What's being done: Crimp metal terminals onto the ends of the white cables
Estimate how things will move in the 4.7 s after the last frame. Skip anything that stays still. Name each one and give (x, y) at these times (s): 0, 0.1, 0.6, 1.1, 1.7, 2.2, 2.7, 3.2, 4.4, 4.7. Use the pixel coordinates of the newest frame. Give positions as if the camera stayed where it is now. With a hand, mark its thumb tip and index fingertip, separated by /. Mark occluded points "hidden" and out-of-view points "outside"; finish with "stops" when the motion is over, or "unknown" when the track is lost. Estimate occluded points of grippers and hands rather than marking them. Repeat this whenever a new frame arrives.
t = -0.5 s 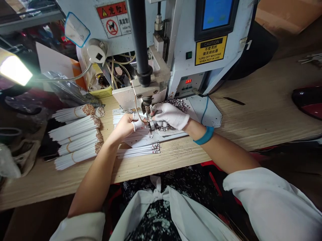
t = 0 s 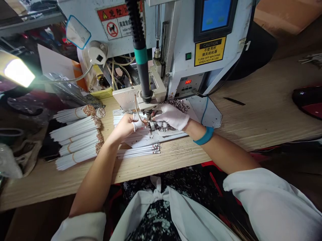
white cable: (142, 120) (142, 120) (138, 123) (107, 128) (136, 164) stops
white cable: hidden hidden hidden hidden hidden (136, 127) (139, 122) stops
small metal terminal: hidden hidden hidden hidden hidden (158, 113) (152, 118) stops
left hand: (148, 124)/(145, 127) (148, 124)/(144, 127) (145, 124)/(141, 128) (107, 135)/(106, 139) (136, 132)/(140, 134) (143, 126)/(139, 131) (144, 124)/(140, 127) (143, 124)/(139, 127) (148, 124)/(144, 128) (149, 124)/(144, 128)
right hand: (152, 118)/(152, 115) (151, 119)/(152, 115) (154, 135)/(146, 139) (142, 141)/(136, 139) (164, 115)/(161, 115) (158, 116)/(159, 114) (150, 120)/(149, 114) stops

